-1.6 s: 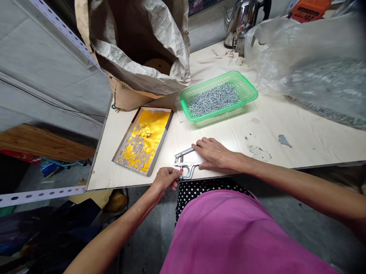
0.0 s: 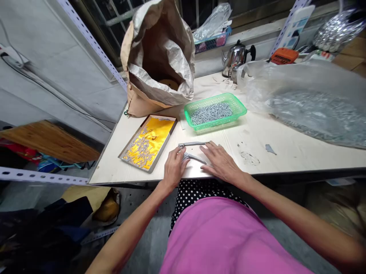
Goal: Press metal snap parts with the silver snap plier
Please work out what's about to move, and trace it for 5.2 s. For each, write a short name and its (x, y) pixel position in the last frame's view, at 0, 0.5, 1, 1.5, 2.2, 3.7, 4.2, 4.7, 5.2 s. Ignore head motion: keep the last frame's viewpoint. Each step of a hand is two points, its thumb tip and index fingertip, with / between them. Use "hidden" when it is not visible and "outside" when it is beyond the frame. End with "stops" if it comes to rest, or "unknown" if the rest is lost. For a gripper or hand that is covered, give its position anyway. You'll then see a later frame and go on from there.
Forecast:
small metal snap part: hidden hidden hidden hidden hidden hidden hidden (163, 145) (180, 155)
left hand: (187, 159)/(185, 149) (169, 164)/(170, 163) (169, 162)/(171, 161) (178, 156)/(174, 158) (169, 156)/(172, 157) (159, 119)/(162, 122) (150, 147)/(151, 149) (161, 146)/(162, 148) (178, 157)/(179, 159)
right hand: (202, 165)/(202, 148) (210, 169)/(210, 156) (210, 170)/(211, 162) (210, 167)/(211, 163) (210, 165)/(210, 161) (215, 151)/(212, 148) (204, 155)/(201, 154) (203, 155)/(198, 154) (203, 155)/(198, 152)

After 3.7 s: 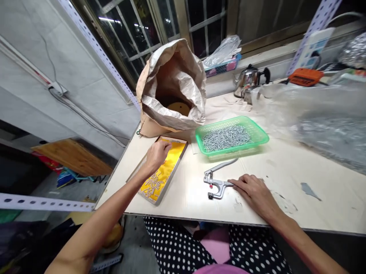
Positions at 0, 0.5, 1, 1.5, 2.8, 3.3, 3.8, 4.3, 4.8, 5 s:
silver snap plier: (218, 180) (218, 180) (218, 180) (218, 180) (218, 180) (205, 195) (210, 197) (215, 195) (214, 197) (215, 198)
small metal snap part: hidden hidden (173, 174) (192, 188) (196, 195) (200, 204) (202, 205) (202, 206) (202, 206) hidden
left hand: (170, 147)/(172, 149) (159, 174)/(160, 176) (171, 176)/(172, 178) (189, 190)/(190, 193) (199, 198)/(196, 204) (203, 207)/(199, 215) (206, 209)/(199, 216) (207, 208)/(200, 215) (206, 209)/(200, 215) (204, 205)/(199, 211)
right hand: (234, 187)/(229, 182) (221, 191)/(216, 188) (218, 190)/(213, 187) (219, 190)/(212, 185) (221, 193)/(214, 188) (210, 175)/(207, 175) (219, 178)/(218, 179) (220, 209)/(212, 181) (233, 209)/(229, 183) (232, 208)/(232, 191)

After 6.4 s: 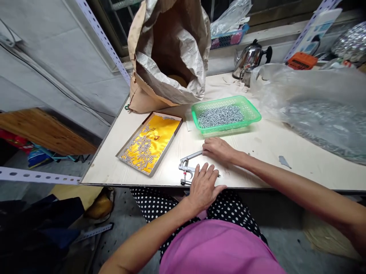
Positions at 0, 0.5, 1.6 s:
silver snap plier: (189, 167) (192, 152) (192, 152)
left hand: (225, 187)/(218, 172) (227, 189)/(218, 170) (236, 183)/(230, 162)
right hand: (204, 152)/(206, 151) (181, 171)/(184, 171) (184, 162)/(184, 164)

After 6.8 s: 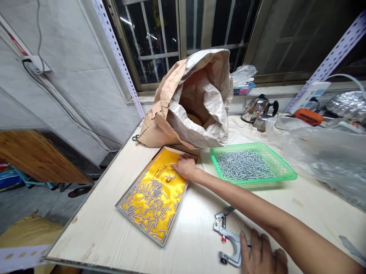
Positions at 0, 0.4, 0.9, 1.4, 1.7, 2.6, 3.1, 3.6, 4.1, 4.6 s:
small metal snap part: hidden hidden hidden hidden hidden (234, 248) (231, 247) (232, 252) (233, 259) (234, 262)
left hand: outside/(279, 250) outside/(284, 255) (193, 225)/(197, 218) (178, 186)/(174, 186) (183, 187)/(182, 188) (241, 250)/(233, 257) (235, 250)/(232, 258) (239, 256)/(233, 264) (238, 262)/(235, 268) (241, 264)/(235, 272)
right hand: (172, 163)/(178, 164) (169, 191)/(172, 188) (253, 265)/(241, 235) (251, 263)/(242, 236) (259, 255)/(243, 233) (262, 244)/(246, 232) (265, 247)/(247, 232) (262, 249)/(248, 227) (244, 234)/(234, 204) (262, 251)/(246, 217)

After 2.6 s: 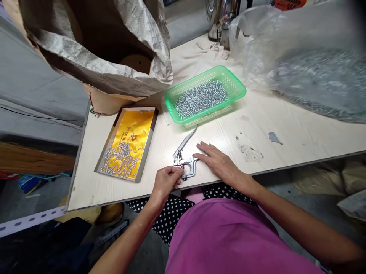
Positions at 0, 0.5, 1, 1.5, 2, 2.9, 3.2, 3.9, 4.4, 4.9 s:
silver snap plier: (186, 158) (186, 158) (186, 158) (186, 162) (186, 162) (198, 155) (199, 158) (182, 164) (192, 159) (192, 159)
small metal snap part: (182, 169) (182, 169) (183, 171) (183, 175) (183, 176) hidden hidden hidden hidden hidden
left hand: (186, 168)/(183, 174) (185, 169)/(183, 174) (187, 172)/(184, 177) (186, 175)/(184, 179) (187, 176)/(184, 181) (201, 161)/(196, 149) (201, 160)/(198, 157) (226, 180)/(213, 159) (182, 180)/(182, 178) (171, 177)/(171, 178)
right hand: (205, 159)/(194, 156) (205, 161)/(193, 156) (204, 162)/(192, 153) (194, 157)/(187, 140) (205, 163)/(196, 146) (206, 157)/(204, 150) (205, 154)/(206, 155) (191, 145)/(191, 143) (194, 165)/(189, 156) (199, 163)/(191, 161)

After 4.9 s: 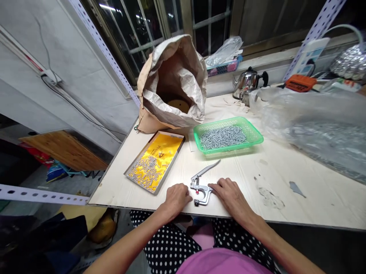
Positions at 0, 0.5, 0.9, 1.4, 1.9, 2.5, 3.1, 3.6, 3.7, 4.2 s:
small metal snap part: hidden hidden hidden (177, 151) (205, 192) (208, 195) (204, 195) (201, 193) (201, 194) (201, 198)
left hand: (188, 198)/(187, 199) (176, 135)/(174, 139) (170, 153)/(167, 154) (175, 153)/(177, 154) (208, 193)/(203, 195) (213, 196)/(206, 200) (207, 197)/(203, 201) (204, 195)/(202, 198) (203, 196)/(202, 198) (204, 200)/(203, 202)
right hand: (217, 191)/(210, 187) (225, 198)/(219, 188) (223, 196)/(219, 188) (224, 195)/(220, 188) (225, 195)/(222, 187) (226, 195)/(223, 188) (220, 192)/(216, 188) (217, 189)/(212, 186) (217, 189)/(213, 186) (217, 196)/(212, 176)

